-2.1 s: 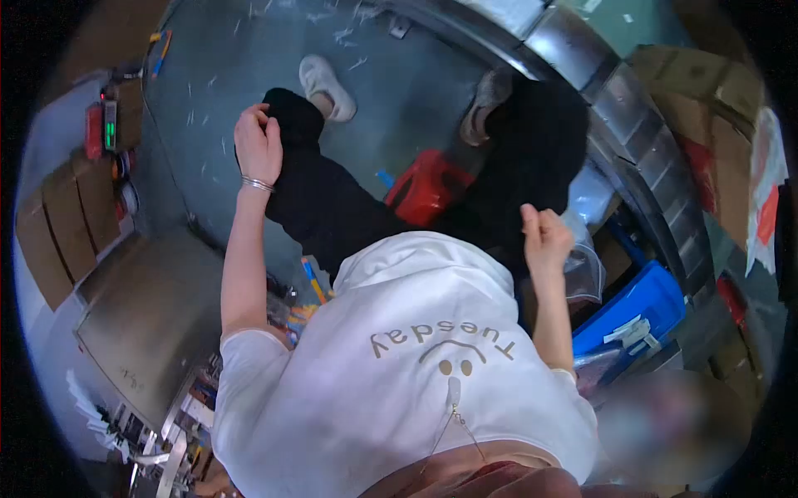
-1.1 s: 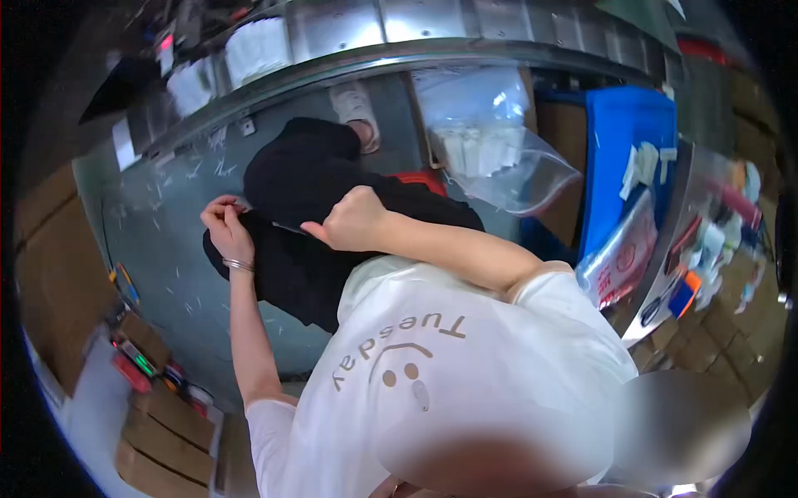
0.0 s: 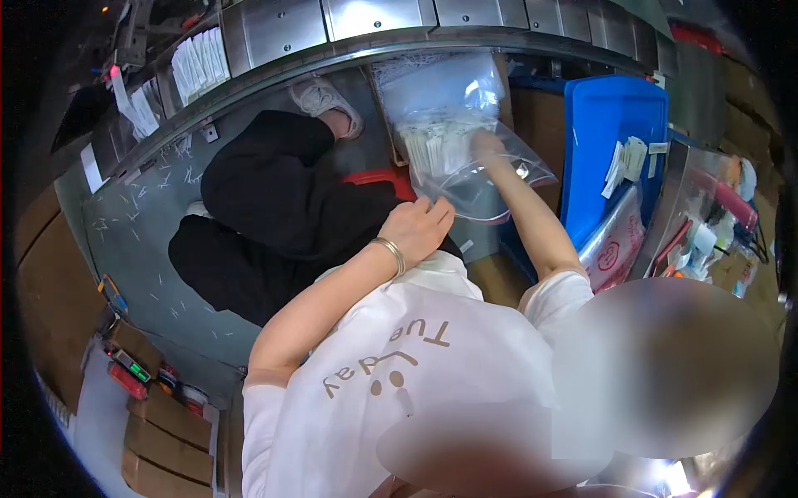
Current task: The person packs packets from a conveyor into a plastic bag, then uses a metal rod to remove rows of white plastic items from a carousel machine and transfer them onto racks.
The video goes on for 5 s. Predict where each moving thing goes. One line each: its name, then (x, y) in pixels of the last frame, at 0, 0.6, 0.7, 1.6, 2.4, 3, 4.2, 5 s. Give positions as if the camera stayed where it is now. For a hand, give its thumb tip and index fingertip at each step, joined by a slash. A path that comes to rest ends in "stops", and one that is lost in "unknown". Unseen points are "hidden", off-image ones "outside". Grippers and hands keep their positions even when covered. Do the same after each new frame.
clear plastic zip bag: (456, 139) (457, 138) (456, 138) (445, 122) (457, 123) (453, 133) (461, 133) (435, 141)
left hand: (438, 228)/(448, 209) (434, 231)/(445, 215) (435, 232)/(445, 218) (432, 228)/(442, 214) (439, 238)/(445, 225) (434, 237)/(437, 226) (435, 245)/(448, 226) (241, 149)/(236, 146)
right hand: (475, 142)/(478, 138) (487, 141)/(488, 143) (486, 141)/(487, 144) (466, 154)/(473, 149) (422, 161)/(439, 154) (450, 174)/(453, 166) (434, 151)/(455, 153) (284, 64)/(303, 40)

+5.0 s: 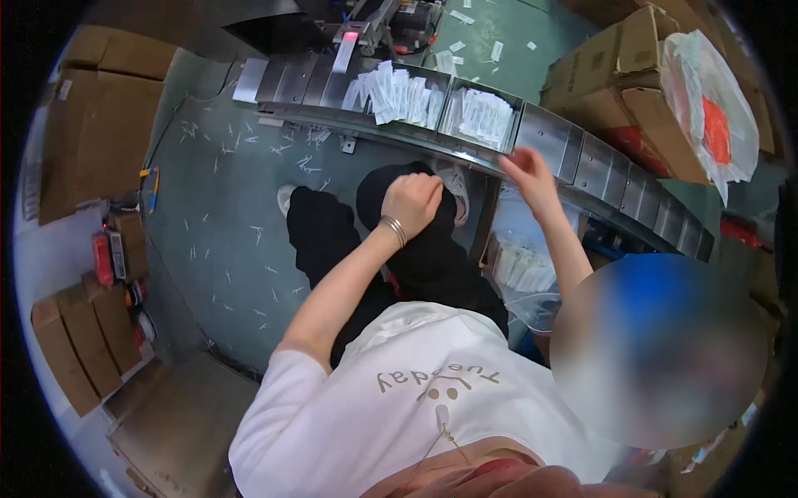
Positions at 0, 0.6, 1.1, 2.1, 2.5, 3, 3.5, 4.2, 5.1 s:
bundle of white packets: (484, 117) (468, 105) (482, 106) (690, 312) (674, 360) (683, 356) (688, 353) (684, 359) (689, 364)
left hand: (439, 188)/(437, 183) (414, 172)/(412, 169) (450, 170)/(448, 166) (652, 268)/(639, 259) (661, 305)/(656, 303) (670, 305)/(667, 302) (654, 326)/(660, 318) (666, 316)/(659, 316) (676, 315)/(663, 326)
right hand: (502, 161)/(512, 151) (454, 106)/(509, 115) (488, 106)/(519, 104) (633, 278)/(651, 261) (636, 325)/(648, 321) (635, 313)/(657, 319) (636, 324)/(659, 326) (633, 321)/(658, 324) (642, 325)/(658, 325)

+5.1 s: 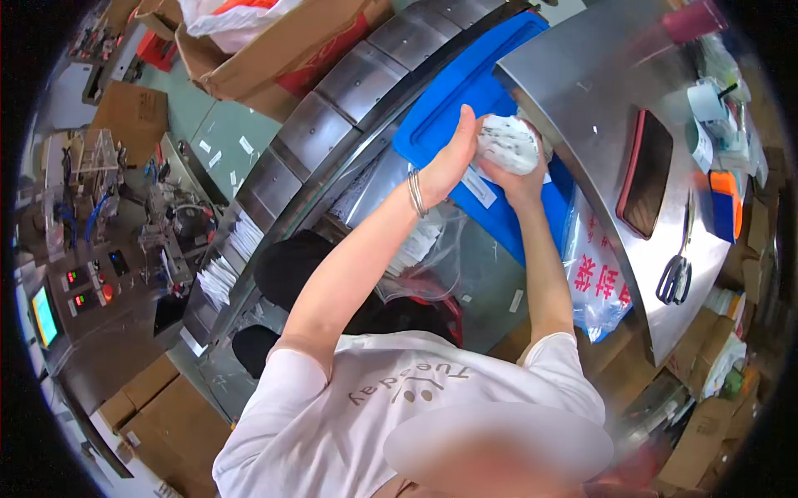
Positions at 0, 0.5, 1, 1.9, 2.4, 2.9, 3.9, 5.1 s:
clear plastic zip bag: (409, 239) (400, 226) (395, 217) (395, 217) (395, 217) (395, 217) (388, 220) (399, 231)
bundle of white packets: (507, 144) (495, 178) (478, 176) (490, 150) (485, 151) (387, 227) (399, 235) hidden
left hand: (466, 104)/(509, 118) (437, 187)/(446, 197) (441, 164)/(465, 160) (473, 111)/(487, 117) (460, 126)/(479, 125) (337, 222)/(388, 208) (410, 308)/(412, 306) (241, 391)/(245, 393)
right hand: (481, 161)/(513, 122) (486, 189)/(484, 158) (466, 195)/(470, 147) (456, 177)/(512, 121) (456, 176)/(490, 123) (381, 245)/(389, 194) (380, 239)/(396, 226) (211, 281)/(213, 275)

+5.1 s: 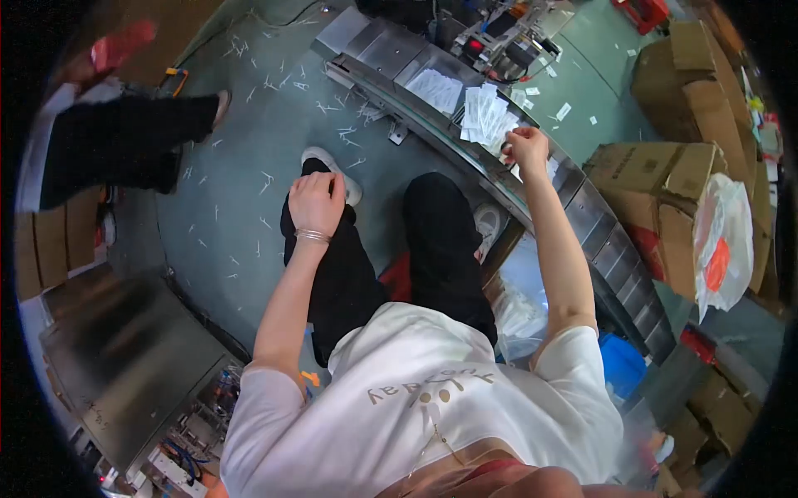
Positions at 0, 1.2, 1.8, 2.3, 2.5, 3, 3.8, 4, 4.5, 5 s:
bundle of white packets: (494, 124) (500, 122) (516, 126) (536, 132) (549, 172) (580, 351) (586, 374) (586, 373) stops
left hand: (341, 176)/(334, 179) (347, 185)/(341, 197) (356, 198)/(352, 203) (438, 143)/(433, 141) (525, 124)/(513, 144) (625, 362)/(610, 361) (617, 405)/(618, 397) (607, 407)/(616, 396) (613, 403)/(617, 391) (621, 400)/(620, 391)
right hand: (508, 132)/(511, 132) (490, 112)/(500, 118) (444, 86)/(448, 85) (545, 133)/(544, 123) (558, 181)/(553, 162) (606, 377)/(618, 367) (595, 387)/(606, 394) (595, 390)/(605, 395) (588, 386)/(604, 395) (593, 393)/(610, 398)

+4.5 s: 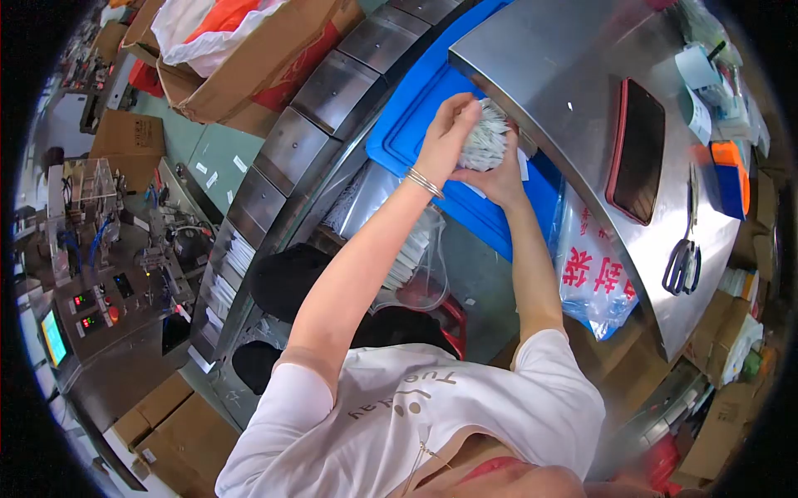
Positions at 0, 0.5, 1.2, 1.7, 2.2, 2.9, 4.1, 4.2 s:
bundle of white packets: (483, 136) (478, 138) (476, 143) (476, 146) (489, 146) (479, 154) (485, 140) (483, 139)
left hand: (483, 116)/(473, 98) (475, 98)/(469, 92) (459, 99)/(456, 88) (473, 114)/(471, 100) (446, 97)/(463, 96) (454, 155)/(450, 150) (452, 138)/(453, 132) (453, 138)/(455, 132)
right hand: (452, 175)/(492, 118) (448, 178)/(490, 109) (450, 172)/(485, 112) (445, 179)/(483, 111) (472, 167)/(480, 123) (481, 173)/(475, 121) (462, 167)/(488, 114) (462, 168)/(491, 113)

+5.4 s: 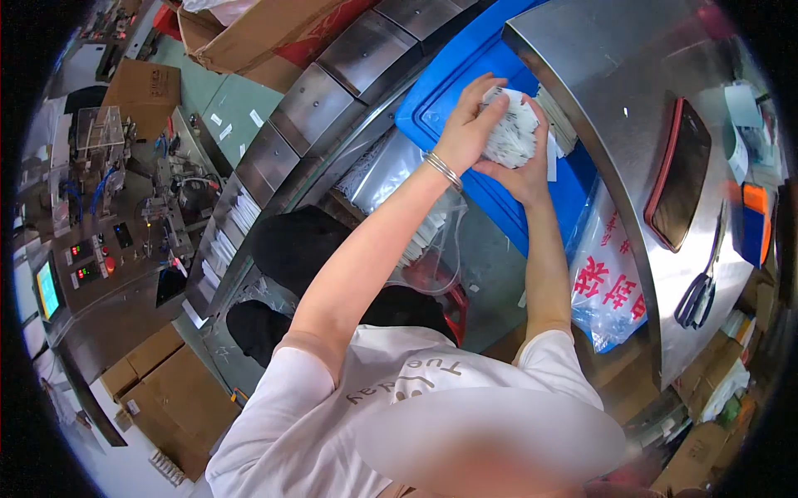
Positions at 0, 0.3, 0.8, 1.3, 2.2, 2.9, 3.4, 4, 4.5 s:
clear plastic zip bag: (411, 227) (411, 227) (411, 227) (411, 227) (354, 238) (382, 210) (288, 254) hidden hidden
bundle of white packets: (510, 127) (508, 137) (508, 138) (525, 135) (406, 195) (418, 204) hidden hidden hidden
left hand: (499, 98)/(503, 92) (495, 90)/(514, 95) (522, 109)/(524, 96) (482, 118)/(482, 110) (359, 168)/(364, 159) (404, 311)/(405, 308) (230, 353)/(214, 351) (258, 386)/(255, 379) (285, 456)/(301, 443)
right hand: (478, 167)/(524, 99) (473, 167)/(519, 103) (474, 165)/(520, 103) (507, 146)/(526, 107) (393, 234)/(402, 157) (416, 223)/(423, 182) (310, 291)/(309, 280) (246, 324)/(240, 320) (168, 352)/(170, 338)

